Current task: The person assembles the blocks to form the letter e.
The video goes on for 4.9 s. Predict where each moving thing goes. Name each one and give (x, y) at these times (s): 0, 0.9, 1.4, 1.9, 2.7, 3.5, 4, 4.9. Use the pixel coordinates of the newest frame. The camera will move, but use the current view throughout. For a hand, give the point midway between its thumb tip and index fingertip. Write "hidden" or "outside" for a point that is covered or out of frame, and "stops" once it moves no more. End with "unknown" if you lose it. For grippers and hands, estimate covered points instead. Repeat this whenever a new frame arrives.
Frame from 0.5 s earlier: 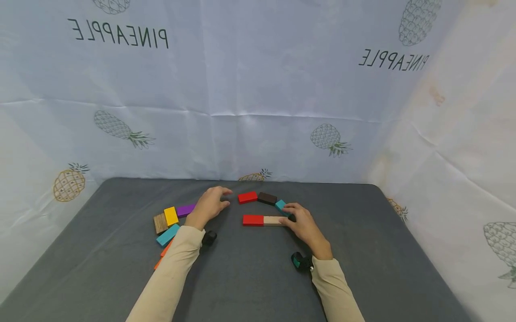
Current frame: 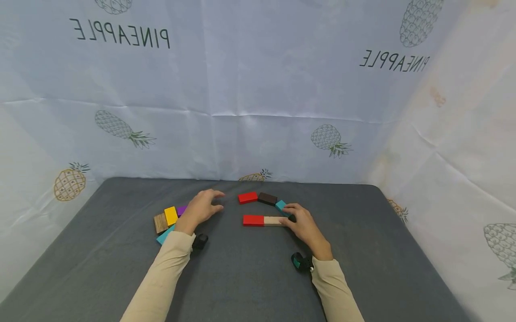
purple block: (181, 210) (195, 209) (197, 208) (205, 209) (219, 208) (231, 206) stops
left hand: (221, 203) (200, 209) (195, 211) (204, 210) (221, 210) (231, 207) (235, 207) (237, 208)

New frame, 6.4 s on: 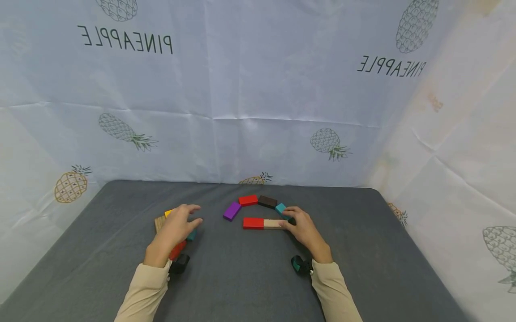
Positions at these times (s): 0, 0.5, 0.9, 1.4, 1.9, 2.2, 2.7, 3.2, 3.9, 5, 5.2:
yellow block: (168, 214) (168, 214) (168, 214) (178, 219) (184, 216) (186, 214) (195, 213) (205, 216) (213, 221) (223, 228) (224, 229)
left hand: (199, 218) (187, 218) (184, 225) (179, 222) (181, 220) (183, 218) (193, 216) (203, 219) (211, 224) (222, 231) (223, 231)

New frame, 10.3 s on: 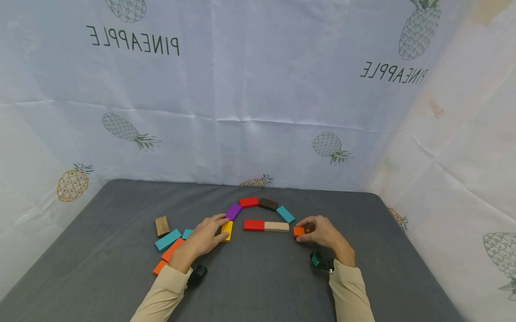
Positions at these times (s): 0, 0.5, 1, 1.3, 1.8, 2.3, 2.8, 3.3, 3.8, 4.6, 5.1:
small orange square block: (299, 232) (292, 224) (278, 223) (273, 223) (259, 221) (245, 221) (239, 222) stops
right hand: (298, 237) (289, 228) (275, 227) (269, 227) (255, 226) (242, 225) (235, 225) (235, 227) (236, 228) (244, 228) (253, 225)

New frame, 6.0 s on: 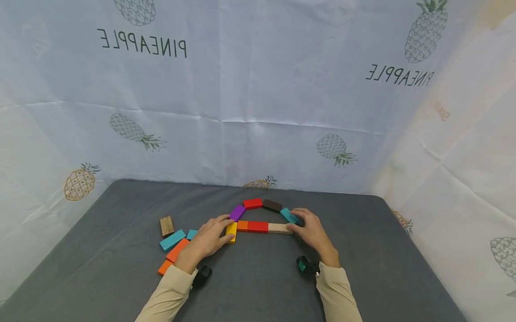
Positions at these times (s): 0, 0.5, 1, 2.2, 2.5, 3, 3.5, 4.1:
long orange block: (177, 250) (177, 250) (177, 250) (177, 250) (181, 252) (188, 258) (196, 257) (204, 258)
left hand: (234, 232) (233, 231) (220, 227) (195, 242) (190, 249) (195, 258) (199, 260) (204, 263)

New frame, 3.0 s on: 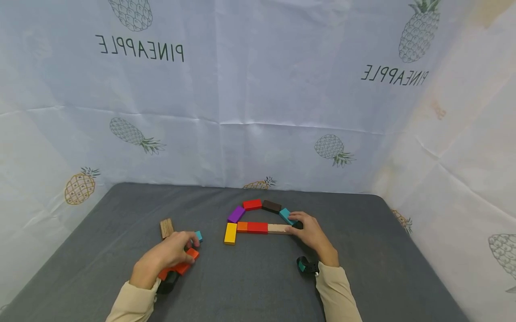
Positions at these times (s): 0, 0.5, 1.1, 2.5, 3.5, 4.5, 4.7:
long orange block: (187, 259) (194, 258) (203, 259) (226, 258) (230, 255) stops
left hand: (194, 259) (199, 262) (203, 264) (223, 264) (226, 261) (223, 256) (218, 251)

